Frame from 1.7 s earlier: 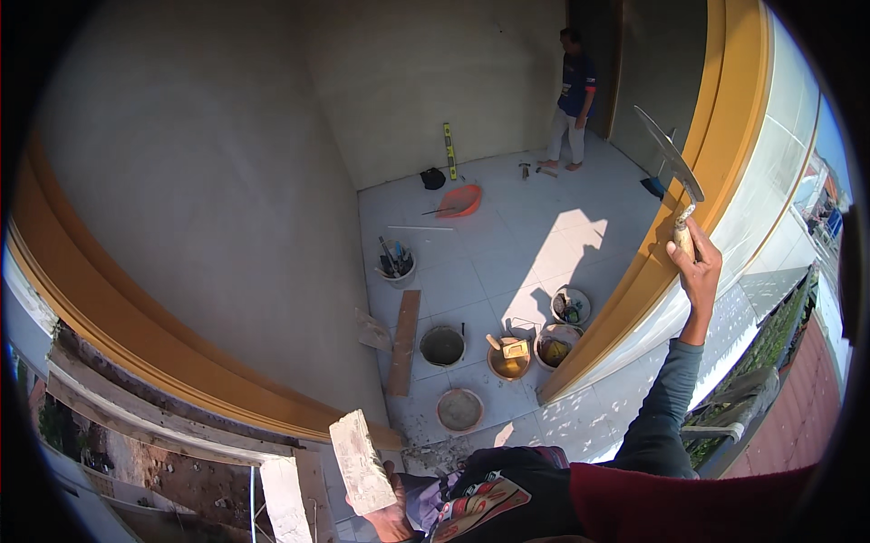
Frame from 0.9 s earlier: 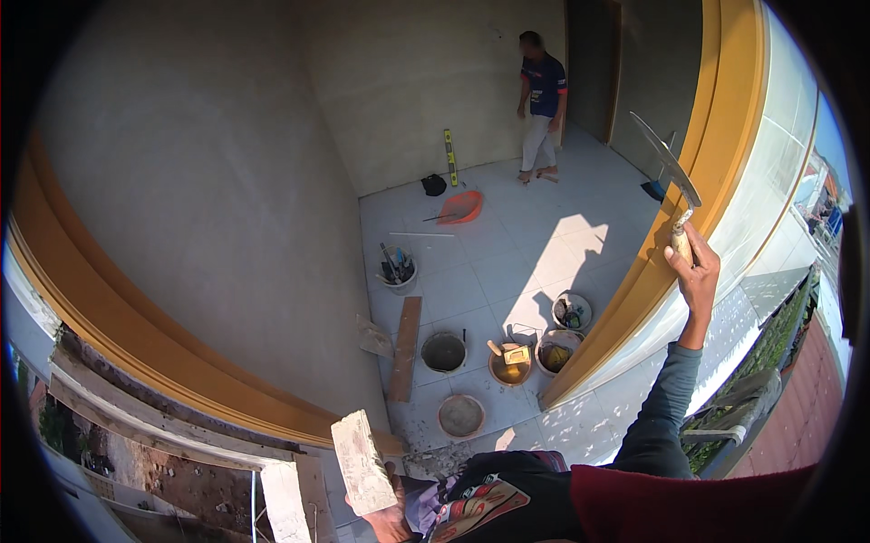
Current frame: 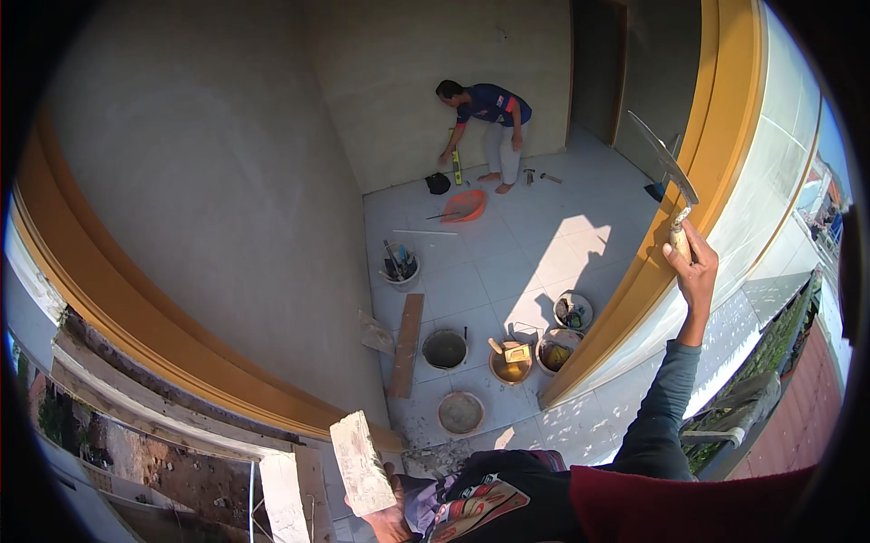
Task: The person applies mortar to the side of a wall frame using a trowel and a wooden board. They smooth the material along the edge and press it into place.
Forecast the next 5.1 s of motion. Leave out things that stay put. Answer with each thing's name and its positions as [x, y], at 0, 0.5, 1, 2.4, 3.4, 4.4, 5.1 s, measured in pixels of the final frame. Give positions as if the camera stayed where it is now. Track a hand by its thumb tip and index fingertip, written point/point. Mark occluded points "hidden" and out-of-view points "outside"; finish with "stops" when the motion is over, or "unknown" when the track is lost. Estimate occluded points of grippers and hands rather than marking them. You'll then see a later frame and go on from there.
left hand: [350, 478]/[357, 458] [347, 480]/[360, 459] [354, 476]/[361, 457] [348, 474]/[359, 452] [364, 474]/[369, 455] [386, 470]/[371, 455] [387, 474]/[375, 455]

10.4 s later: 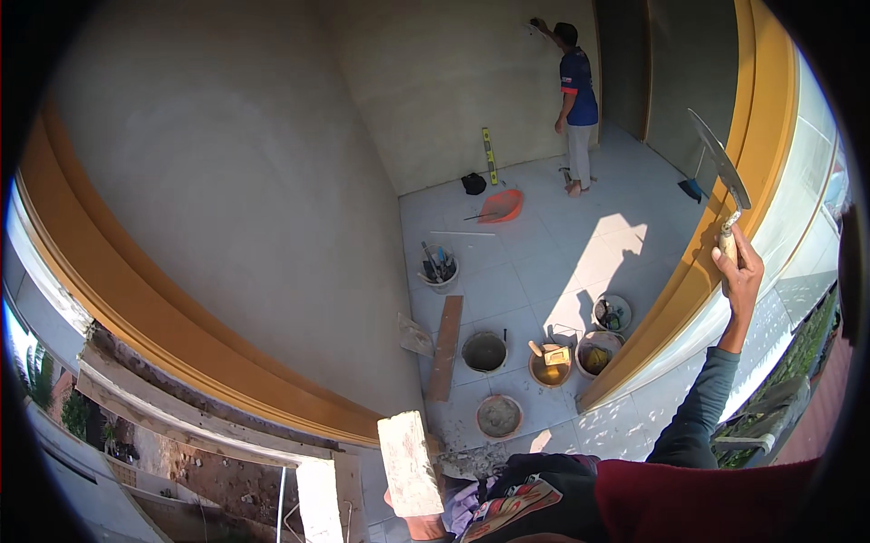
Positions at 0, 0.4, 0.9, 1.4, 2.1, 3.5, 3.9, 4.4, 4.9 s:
mortar-stained wooden board: [409, 464] [413, 465] [406, 478] [405, 480] [403, 488] [404, 476] [408, 470] [409, 479] [406, 480]
left hand: [414, 475]/[406, 452] [411, 478]/[413, 455] [389, 491]/[402, 468] [389, 493]/[401, 471] [410, 498]/[400, 475] [397, 486]/[403, 462] [404, 474]/[409, 455] [402, 484]/[407, 470] [410, 490]/[402, 466]

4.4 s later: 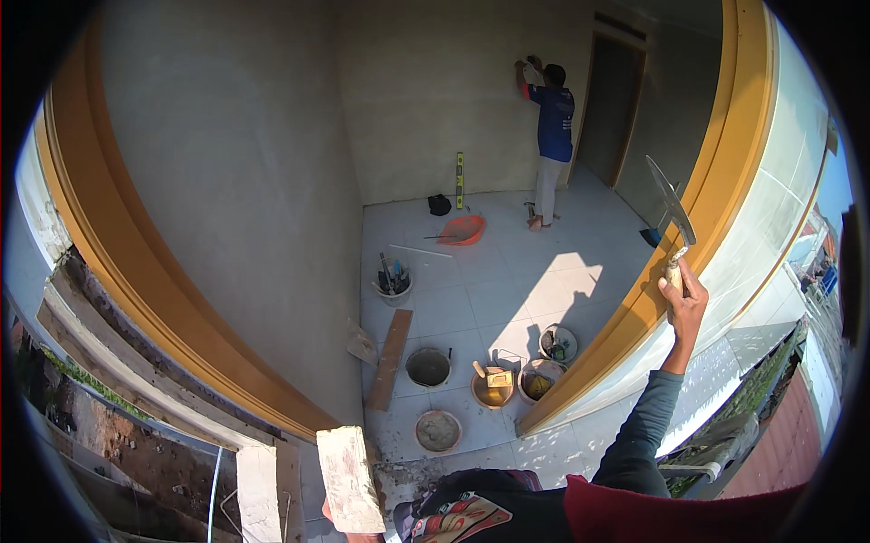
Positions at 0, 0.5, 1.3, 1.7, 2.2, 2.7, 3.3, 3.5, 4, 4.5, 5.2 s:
left hand: [341, 484]/[347, 470] [350, 489]/[343, 465] [342, 476]/[347, 456] [344, 475]/[344, 455] [324, 475]/[341, 457] [328, 476]/[347, 460] [323, 477]/[342, 456] [325, 478]/[343, 455] [347, 480]/[345, 455] [364, 484]/[348, 459] [365, 483]/[350, 460]

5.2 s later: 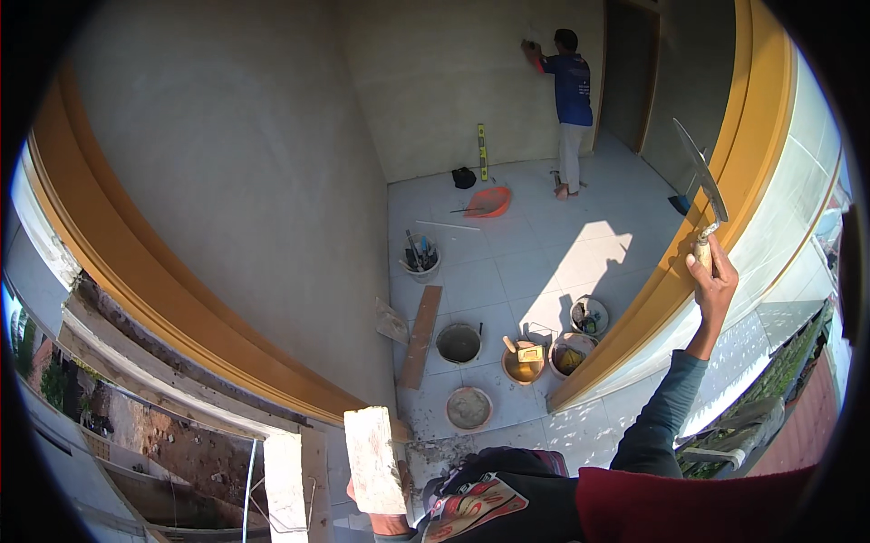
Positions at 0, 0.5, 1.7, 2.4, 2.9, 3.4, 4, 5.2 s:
left hand: [388, 467]/[374, 444] [356, 469]/[372, 443] [368, 464]/[374, 443] unknown

